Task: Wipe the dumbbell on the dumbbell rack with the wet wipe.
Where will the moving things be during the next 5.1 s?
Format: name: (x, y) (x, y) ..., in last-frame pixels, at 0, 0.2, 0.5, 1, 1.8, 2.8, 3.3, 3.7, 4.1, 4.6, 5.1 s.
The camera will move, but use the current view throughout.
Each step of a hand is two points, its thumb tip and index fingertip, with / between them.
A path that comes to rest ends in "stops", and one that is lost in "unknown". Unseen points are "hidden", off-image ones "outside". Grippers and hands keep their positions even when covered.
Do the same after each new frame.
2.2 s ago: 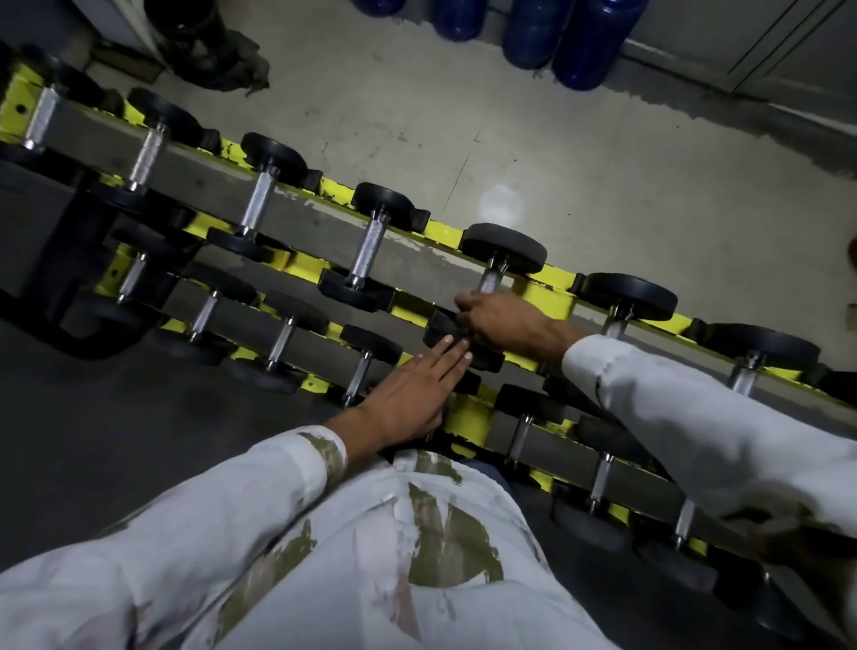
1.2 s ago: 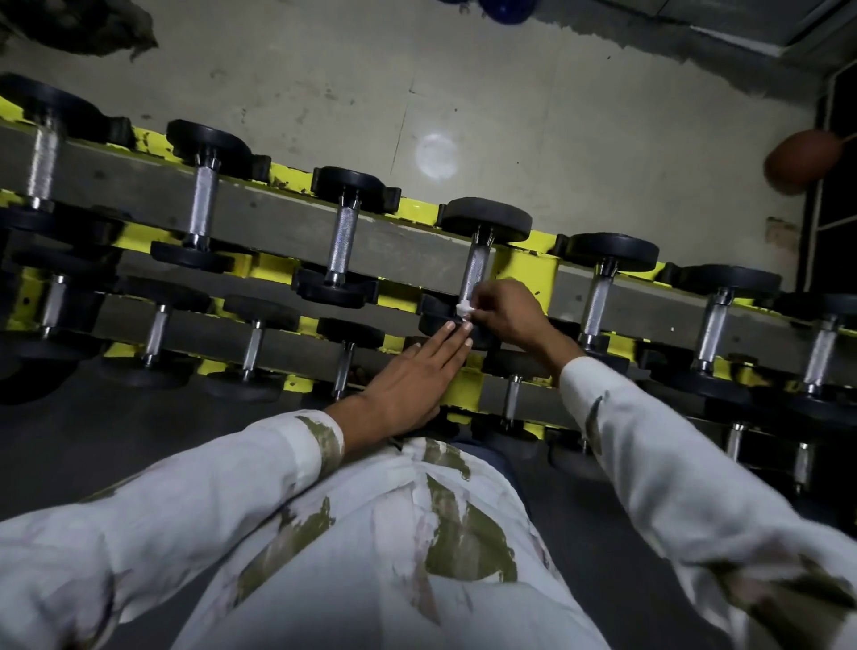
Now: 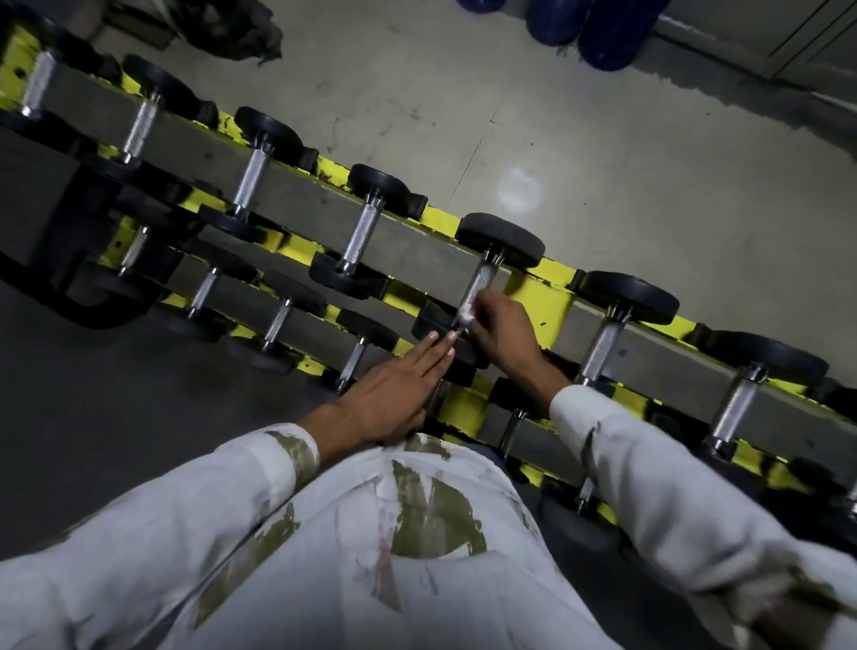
white wet wipe: (466, 314) (481, 316) (472, 277) (482, 273) hidden (474, 266) (470, 276) (466, 284) (463, 292) (500, 275) (494, 272)
right hand: (470, 314)/(479, 314) (485, 319)/(478, 307) (498, 283)/(491, 268) (486, 302)/(487, 265) (491, 284)/(480, 277) (493, 295)/(483, 281) (480, 305)/(464, 292) (468, 305)/(452, 295) (469, 309)/(470, 295) (496, 278)/(490, 267) (497, 274)/(497, 267)

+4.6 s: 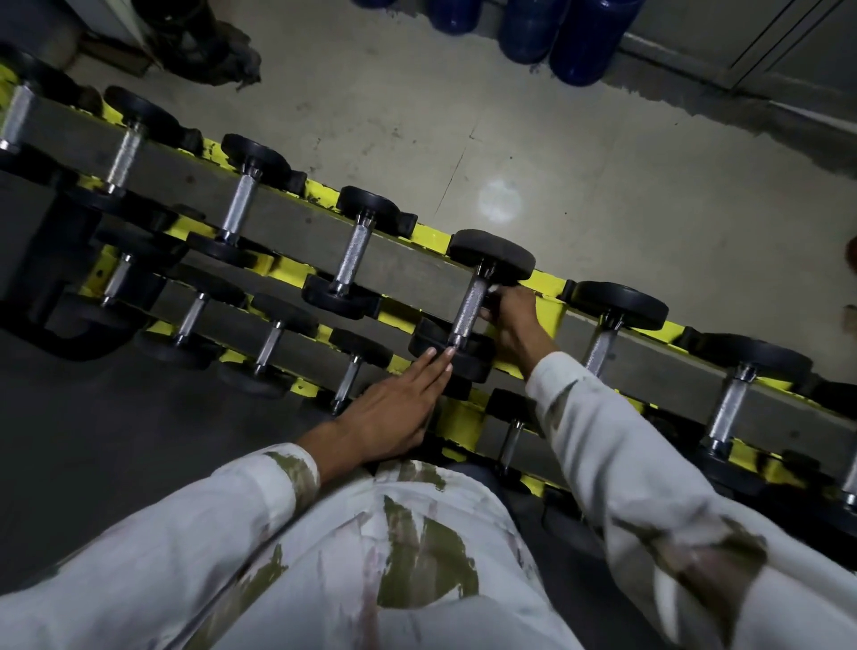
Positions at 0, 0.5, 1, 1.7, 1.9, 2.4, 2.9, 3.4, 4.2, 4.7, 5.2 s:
white wet wipe: (493, 290) (487, 287) (482, 284) (463, 286) (463, 295) (463, 317) (463, 339) (482, 318) (467, 286) (486, 283) (478, 283)
right hand: (489, 292)/(483, 282) (490, 288)/(490, 282) (486, 295)/(493, 291) (495, 290)/(467, 276) (458, 328)/(447, 318) (452, 322)/(452, 318) (472, 343)/(476, 343) (479, 327)/(476, 319) (493, 284)/(474, 275) (493, 292)/(488, 292) (473, 323)/(459, 300)

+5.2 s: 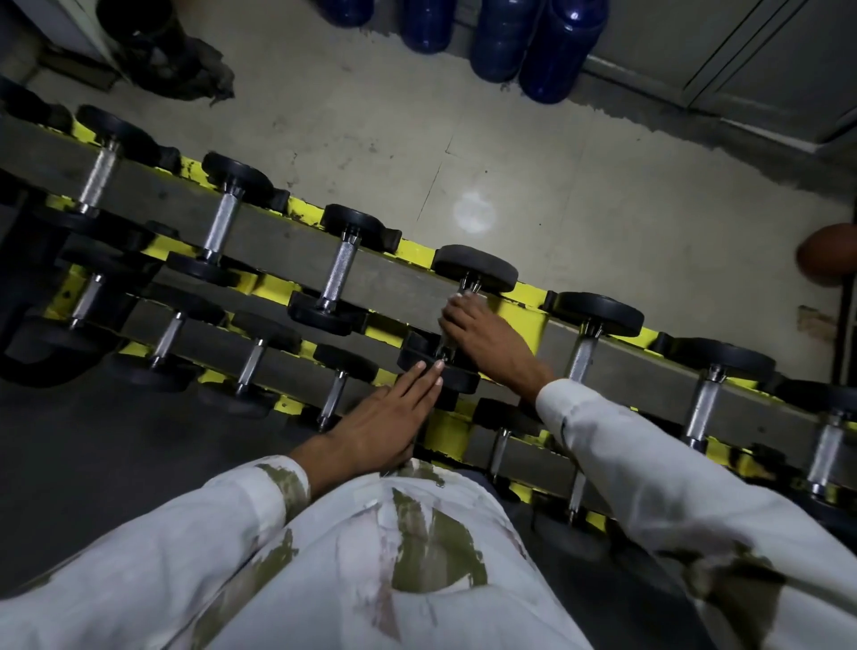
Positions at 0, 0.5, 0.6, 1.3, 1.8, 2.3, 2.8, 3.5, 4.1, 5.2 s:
white wet wipe: (465, 296) (464, 315) (463, 319) (462, 344) (436, 338) (447, 349) (452, 348) (459, 347) (454, 306) hidden
right hand: (460, 335)/(446, 313) (434, 336)/(445, 334) (433, 348)/(445, 348) (462, 354)/(453, 352) (459, 357)/(439, 342) (451, 355)/(454, 348) (433, 341)/(438, 342) (463, 358)/(463, 351) (474, 317)/(457, 310) (444, 340)/(439, 331)

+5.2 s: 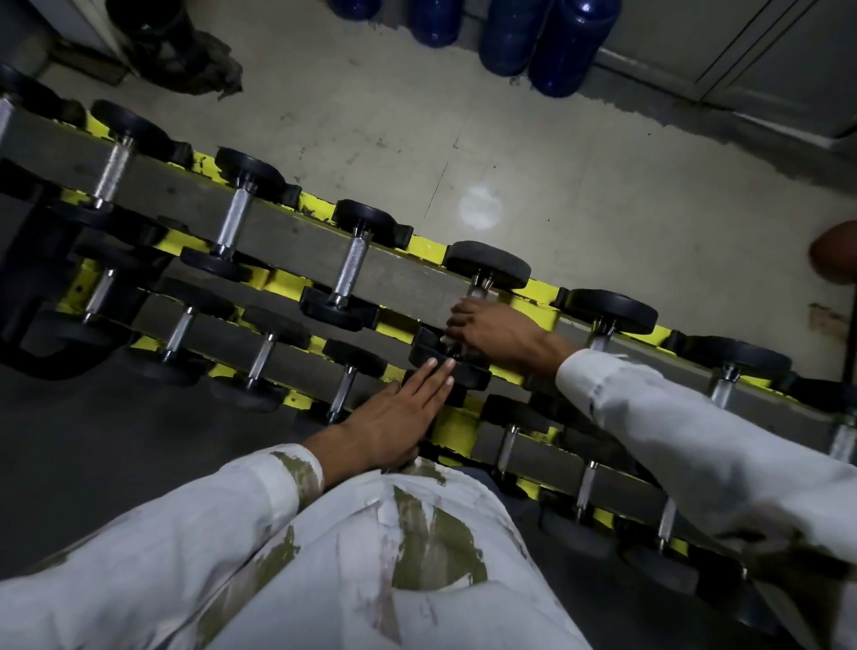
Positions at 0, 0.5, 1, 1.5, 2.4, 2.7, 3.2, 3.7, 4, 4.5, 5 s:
white wet wipe: hidden hidden hidden hidden (479, 323) (479, 323) (489, 313) (471, 345) (477, 329) (486, 302) (468, 288)
left hand: (421, 440)/(449, 371) (425, 441)/(449, 372) (432, 441)/(450, 372) (438, 424)/(456, 362) (441, 425)/(458, 362) (431, 420)/(456, 360) (424, 420)/(456, 361) (428, 418)/(457, 361) (430, 422)/(456, 362) (430, 420)/(456, 360) (427, 427)/(450, 365)
right hand: (456, 336)/(451, 327) (455, 328)/(457, 324) (469, 316)/(464, 314) (460, 356)/(457, 350) (476, 328)/(476, 318) (481, 339)/(472, 319) (491, 317)/(485, 311) (473, 354)/(463, 347) (488, 309)/(487, 296) (484, 313)/(475, 308) (488, 313)/(474, 291)

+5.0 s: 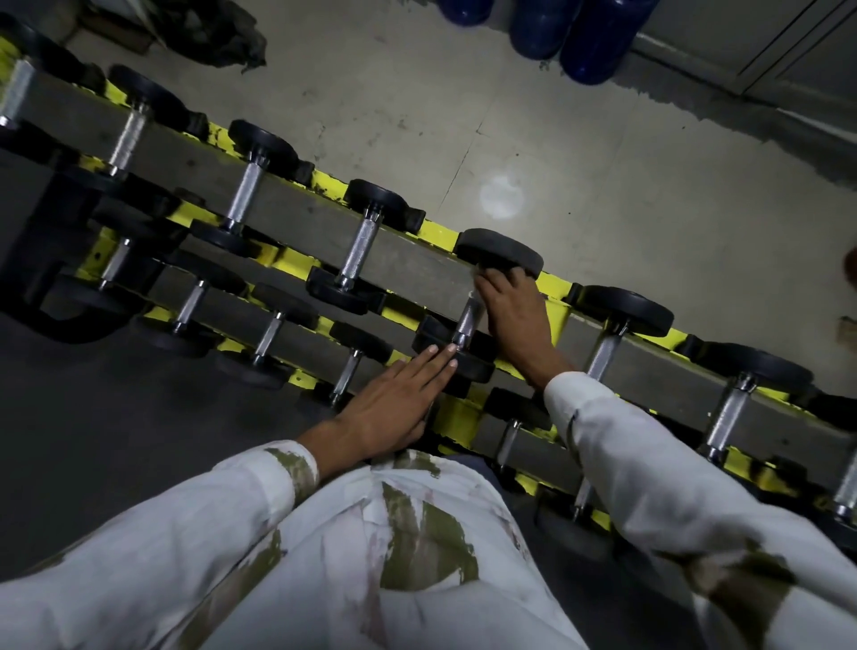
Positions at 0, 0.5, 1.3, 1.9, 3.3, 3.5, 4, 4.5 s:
white wet wipe: (477, 277) (472, 287) (466, 302) hidden hidden hidden (475, 338) (493, 315)
right hand: (496, 304)/(483, 281) (455, 324)/(470, 327) (478, 303)/(464, 295) (462, 338)/(461, 337) (441, 327)/(445, 327) (443, 329)/(445, 325) (469, 339)/(475, 347) (494, 330)/(489, 315)

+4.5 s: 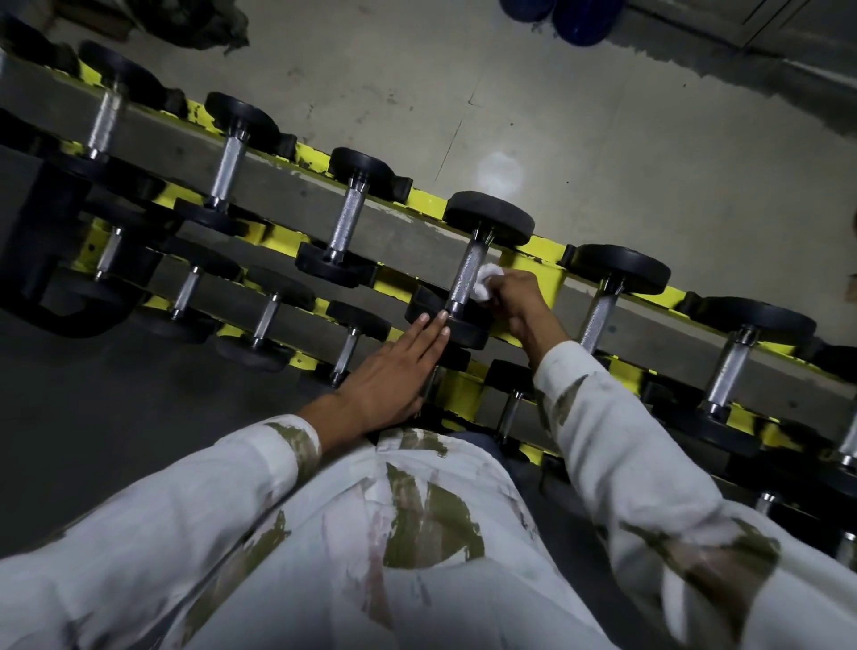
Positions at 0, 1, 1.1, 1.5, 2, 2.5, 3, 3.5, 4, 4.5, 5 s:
white wet wipe: (485, 280) (458, 242) (454, 251) (440, 286) (464, 259) (454, 301) (486, 267) (492, 255) (543, 314) (604, 317) hidden
left hand: (427, 390)/(445, 319) (414, 386)/(444, 321) (414, 387)/(444, 322) (414, 386)/(443, 320) (414, 388)/(444, 321) (418, 385)/(444, 320) (420, 387)/(446, 318) (416, 383)/(444, 323) (465, 389)/(499, 345) (541, 436)/(584, 388) (577, 438)/(598, 382)
right hand: (487, 296)/(481, 281) (475, 253)/(472, 245) (472, 262)/(468, 246) (453, 288)/(451, 283) (479, 259)/(464, 252) (461, 297)/(449, 284) (495, 259)/(487, 254) (488, 253)/(480, 272) (545, 322)/(541, 308) (616, 330)/(605, 314) (616, 327)/(611, 312)

